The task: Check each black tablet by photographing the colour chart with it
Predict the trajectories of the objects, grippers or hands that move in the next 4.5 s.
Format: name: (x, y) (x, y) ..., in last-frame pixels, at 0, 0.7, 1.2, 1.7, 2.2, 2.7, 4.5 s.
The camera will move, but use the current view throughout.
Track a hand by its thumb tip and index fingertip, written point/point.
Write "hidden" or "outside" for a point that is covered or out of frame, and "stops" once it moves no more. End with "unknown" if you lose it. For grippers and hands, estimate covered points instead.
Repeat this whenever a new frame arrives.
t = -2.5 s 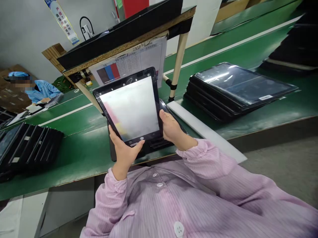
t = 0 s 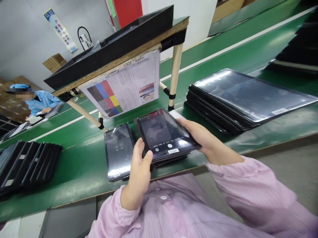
black tablet: (164, 136) (118, 138) (117, 140) (120, 146) (153, 132) (151, 129) (151, 134)
left hand: (149, 151)/(140, 140) (136, 162)/(105, 151) (137, 161)/(104, 155) (107, 163)/(107, 151) (126, 153)/(123, 142) (144, 154)/(138, 139) (149, 148)/(141, 137)
right hand: (176, 121)/(169, 121) (155, 126)/(137, 132) (154, 129)/(137, 129) (159, 134)/(139, 126) (168, 118)/(158, 96) (166, 116)/(161, 107) unknown

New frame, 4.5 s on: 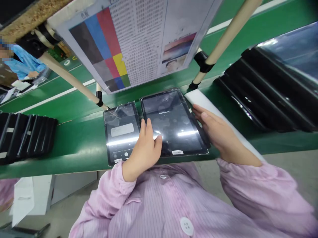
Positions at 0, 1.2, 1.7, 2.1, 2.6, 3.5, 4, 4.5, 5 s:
black tablet: (172, 124) (111, 141) (73, 150) (80, 148) stops
left hand: (160, 136)/(150, 120) (112, 141)/(108, 127) (62, 159)/(66, 146) (75, 148)/(74, 141) (98, 125)/(96, 121) (126, 110)/(126, 105) (134, 109)/(132, 104) (116, 158)/(122, 152) (112, 133)/(108, 124)

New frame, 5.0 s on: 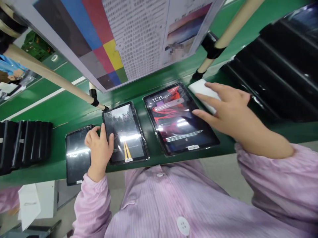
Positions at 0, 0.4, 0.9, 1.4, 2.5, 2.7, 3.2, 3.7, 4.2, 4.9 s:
white foam strip: (231, 116) (231, 116) (229, 119) (216, 116) (202, 121) (200, 119) (198, 122) (274, 138) (288, 142) (233, 118)
left hand: (111, 136)/(106, 126) (123, 155)/(126, 145) (130, 170)/(135, 161) (123, 167)/(128, 158) (124, 171)/(128, 160) (123, 170)/(125, 159) (127, 172)/(130, 160) (176, 161)/(182, 151) (176, 162)/(181, 148) (136, 168)/(138, 157)
right hand: (197, 109)/(197, 99) (224, 128)/(221, 114) (215, 115)/(228, 102) (230, 134)/(225, 112) (187, 127)/(176, 121) (184, 126)/(174, 120) (185, 127)/(168, 119) (256, 136)/(248, 122) (271, 140)/(264, 125) (219, 122)/(228, 112)

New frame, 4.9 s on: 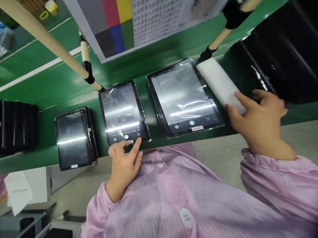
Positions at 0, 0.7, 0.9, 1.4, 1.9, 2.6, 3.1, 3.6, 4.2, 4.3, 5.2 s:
black tablet: (123, 114) (118, 116) (116, 116) (124, 113) (150, 85) (153, 81) (146, 101) (140, 112) (124, 118) stops
black tablet: (185, 99) (185, 99) (185, 99) (185, 99) (185, 99) (185, 99) (185, 99) (185, 99) (185, 99) (185, 99) (192, 92)
white foam strip: (236, 100) (237, 108) stops
left hand: (138, 150)/(139, 139) (113, 140)/(93, 123) (94, 125)/(98, 124) (101, 142)/(95, 126) (155, 166)/(97, 124) (166, 137)/(100, 127) (108, 139)/(95, 120) (108, 139)/(100, 122) (115, 125)/(103, 112) (151, 129)/(143, 111) (167, 136)/(140, 108)
right hand: (224, 104)/(234, 93) (214, 109)/(213, 93) (226, 103)/(226, 88) (167, 136)/(158, 106) (269, 105)/(182, 102) (259, 102)/(177, 95) unknown

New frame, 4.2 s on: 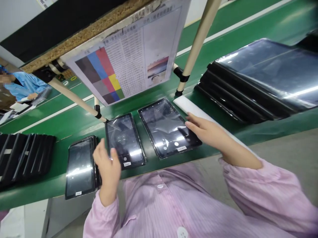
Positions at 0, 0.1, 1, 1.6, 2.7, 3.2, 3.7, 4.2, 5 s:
black tablet: (168, 128) (168, 128) (162, 124) (131, 119) (134, 132) (159, 130) (165, 128) (163, 126) (163, 126)
left hand: (115, 148)/(107, 138) (142, 150)/(136, 137) (145, 152)/(130, 135) (145, 155)/(106, 147) (109, 152)/(106, 138) (134, 143)/(128, 130) (154, 140)/(143, 129) (117, 147)/(117, 139) (127, 145)/(128, 138)
right hand: (185, 121)/(185, 113) (182, 124)/(183, 114) (189, 132)/(187, 105) (174, 121)/(145, 122) (189, 136)/(156, 109) (205, 111)/(185, 73) unknown

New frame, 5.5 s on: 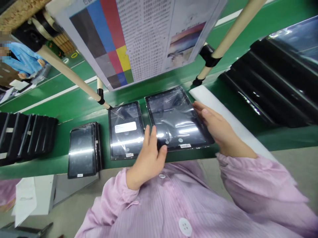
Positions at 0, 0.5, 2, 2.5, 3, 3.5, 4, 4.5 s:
black tablet: (177, 119) (182, 123) (68, 159) (72, 154) stops
left hand: (160, 142)/(151, 126) (164, 141)/(154, 122) (50, 161)/(61, 152) (58, 181)/(58, 163) (120, 127)/(114, 118) (136, 109)/(135, 105) (131, 115)/(131, 109) (126, 156)/(131, 151)

